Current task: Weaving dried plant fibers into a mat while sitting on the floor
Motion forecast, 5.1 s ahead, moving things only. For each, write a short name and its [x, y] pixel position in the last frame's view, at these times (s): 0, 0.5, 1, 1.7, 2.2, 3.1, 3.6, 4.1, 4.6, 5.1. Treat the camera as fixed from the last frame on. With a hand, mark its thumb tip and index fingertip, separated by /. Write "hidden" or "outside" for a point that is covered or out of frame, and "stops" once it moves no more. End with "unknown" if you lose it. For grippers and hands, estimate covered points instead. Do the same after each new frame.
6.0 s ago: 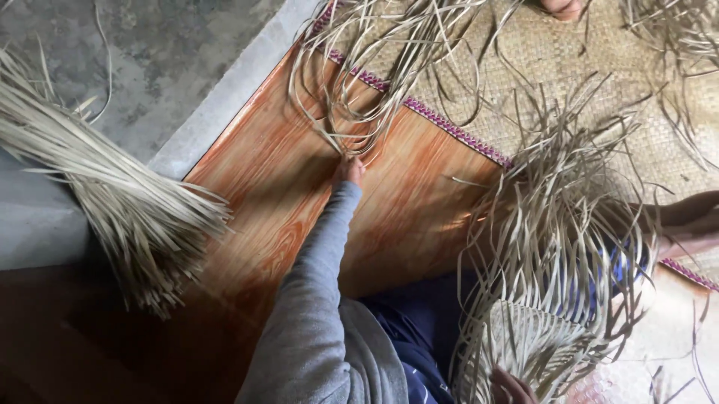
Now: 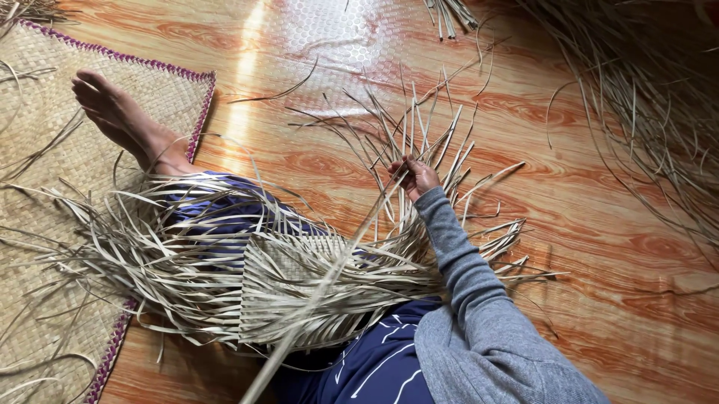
partly woven fiber mat with loose strands: [275, 281] [275, 281] [275, 281] [275, 281] [275, 281] [275, 281] [275, 281] [275, 281] [239, 254] [247, 263]
single long dried fiber strip: [328, 281] [294, 258] [260, 309] [214, 288] [188, 313] outside outside outside [176, 386] [195, 384]
right hand: [412, 153]/[406, 156] [418, 154]/[411, 157] [436, 125]/[438, 127] [238, 253]/[219, 248] [191, 307]/[180, 314] [201, 219]/[204, 215] [206, 192]/[205, 188] [195, 252]/[194, 249] [206, 256]/[204, 251] [204, 259]/[201, 255]

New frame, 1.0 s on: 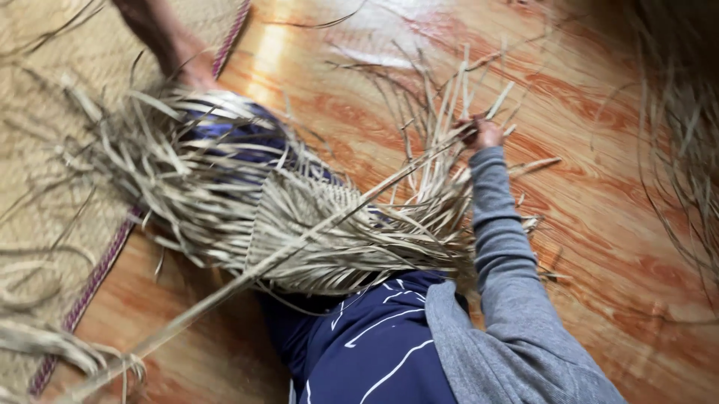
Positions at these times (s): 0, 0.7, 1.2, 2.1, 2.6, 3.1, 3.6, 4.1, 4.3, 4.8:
partly woven fiber mat with loose strands: [286, 219] [286, 219] [286, 219] [286, 219] [286, 219] [286, 219] [257, 210] [263, 221] [260, 220] [256, 226]
single long dried fiber strip: [264, 267] [234, 245] [205, 265] [163, 378] [196, 380] [188, 366] [178, 330] [197, 331] [192, 319] [203, 320]
right hand: [477, 110]/[478, 112] [262, 213]/[245, 205] [209, 261]/[198, 265] [225, 169]/[228, 165] [232, 141]/[231, 136] [214, 202]/[213, 199] [223, 208]/[221, 202] stops

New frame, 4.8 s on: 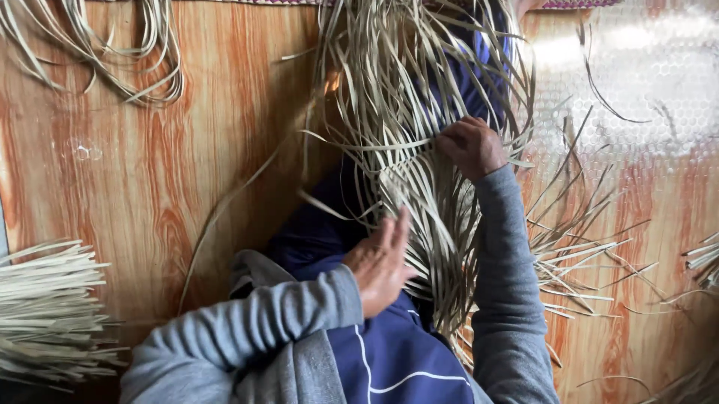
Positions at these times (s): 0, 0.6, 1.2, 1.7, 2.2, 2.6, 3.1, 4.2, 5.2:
partly woven fiber mat with loose strands: [421, 180] [444, 187] [445, 206] [446, 209] [443, 204] [450, 198] [449, 204] [478, 203] [437, 188]
single long dried fiber strip: [306, 132] [394, 140] [339, 163] [429, 179] [426, 179] [449, 180] [455, 180] [476, 177] [421, 169]
left hand: [417, 271]/[404, 210] [424, 314]/[436, 308] [419, 182]/[401, 183] [420, 180]/[416, 185] [423, 185]/[419, 184] [422, 187]/[410, 186] [415, 193]/[405, 193] [427, 187]/[414, 187] [424, 177]/[411, 178]
right hand: [439, 142]/[443, 137] [461, 151]/[466, 148] [446, 180]/[453, 172] [443, 182]/[447, 174] [440, 185]/[446, 179] [534, 160]/[542, 163] [547, 148]/[554, 149] [645, 166]/[647, 156] [439, 168]/[436, 161]

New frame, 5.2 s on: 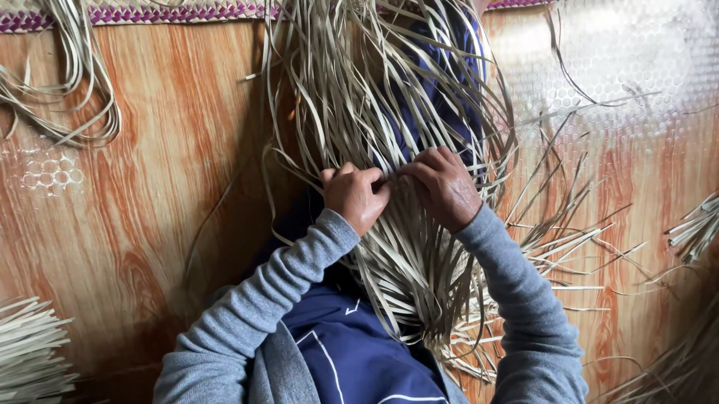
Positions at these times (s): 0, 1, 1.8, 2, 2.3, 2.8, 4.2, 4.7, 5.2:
single long dried fiber strip: [388, 178] [389, 181] [398, 178] [405, 177] [410, 177] hidden [420, 170] [411, 172] [400, 174]
left hand: [393, 186]/[379, 187] [393, 185]/[382, 185] [403, 184]/[391, 183] [397, 183]/[392, 183] [398, 182]/[387, 187] [406, 185]/[385, 186] [402, 174]/[384, 176] [400, 163]/[387, 159] [392, 118]/[373, 120]
right hand: [405, 178]/[401, 171] [411, 187]/[402, 182] [422, 180]/[419, 178] [427, 194]/[422, 197] [423, 190]/[419, 193] [412, 162]/[420, 156] [463, 283]/[471, 300] [392, 268]/[387, 252] [384, 278]/[383, 267]

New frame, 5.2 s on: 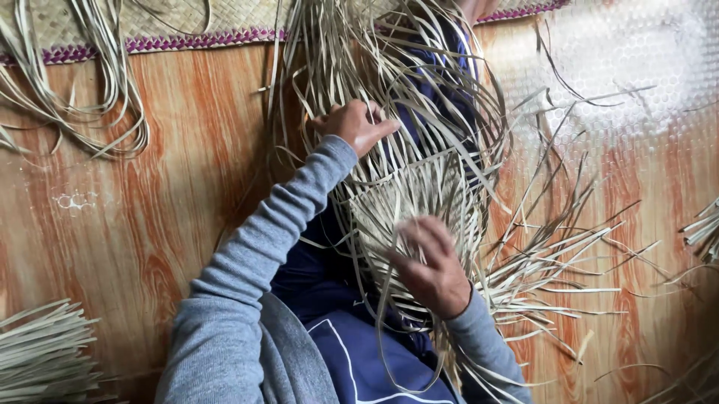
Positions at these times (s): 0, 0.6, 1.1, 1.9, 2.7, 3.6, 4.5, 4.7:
partly woven fiber mat with loose strands: [410, 191] [415, 193] [410, 184] [394, 178] stops
single long dried fiber strip: [404, 168] [404, 168] [390, 166] [371, 161] [349, 170] hidden hidden hidden
left hand: [392, 121]/[376, 126] [294, 32]/[281, 31] [361, 164]/[343, 170] [347, 183]/[344, 179] [349, 181]/[352, 176] [356, 182]/[357, 175] [362, 184]/[356, 179] [357, 178]/[359, 180]
right hand: [390, 265]/[389, 251] [487, 352]/[473, 347] [419, 206]/[418, 201] [404, 180]/[398, 158] [364, 177]/[357, 177] [360, 161]/[360, 158] [370, 165]/[375, 167] [371, 182]/[368, 182]

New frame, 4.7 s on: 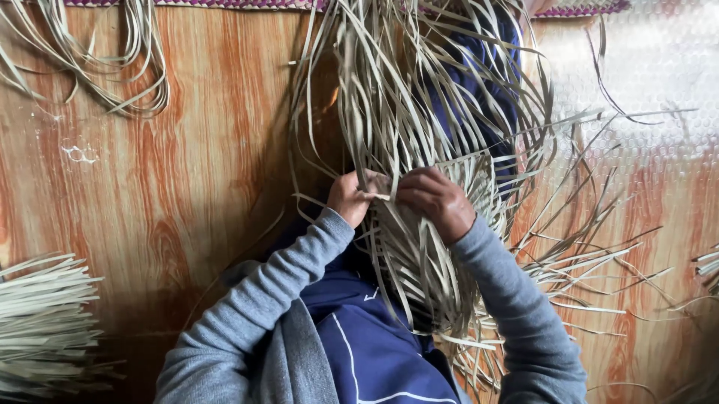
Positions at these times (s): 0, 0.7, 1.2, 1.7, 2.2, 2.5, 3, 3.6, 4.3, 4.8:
partly woven fiber mat with loose strands: [425, 191] [428, 193] [428, 200] [431, 196] [428, 202] [429, 199] [429, 205] [434, 192] stops
left hand: [382, 182]/[384, 184] [384, 194]/[387, 193] [393, 203]/[394, 190] [387, 194]/[394, 194] [397, 203]/[401, 186] [391, 195]/[398, 190] [384, 202]/[392, 202] [393, 185]/[391, 182] [395, 165]/[389, 163] [368, 85]/[358, 94]
right hand: [400, 195]/[396, 194] [413, 179]/[411, 189] [416, 176]/[420, 183] [418, 198]/[415, 201] [422, 172]/[418, 167] [422, 208]/[423, 208] [415, 176]/[416, 176] [402, 200]/[406, 189] [605, 368]/[619, 341] [374, 245]/[373, 238]

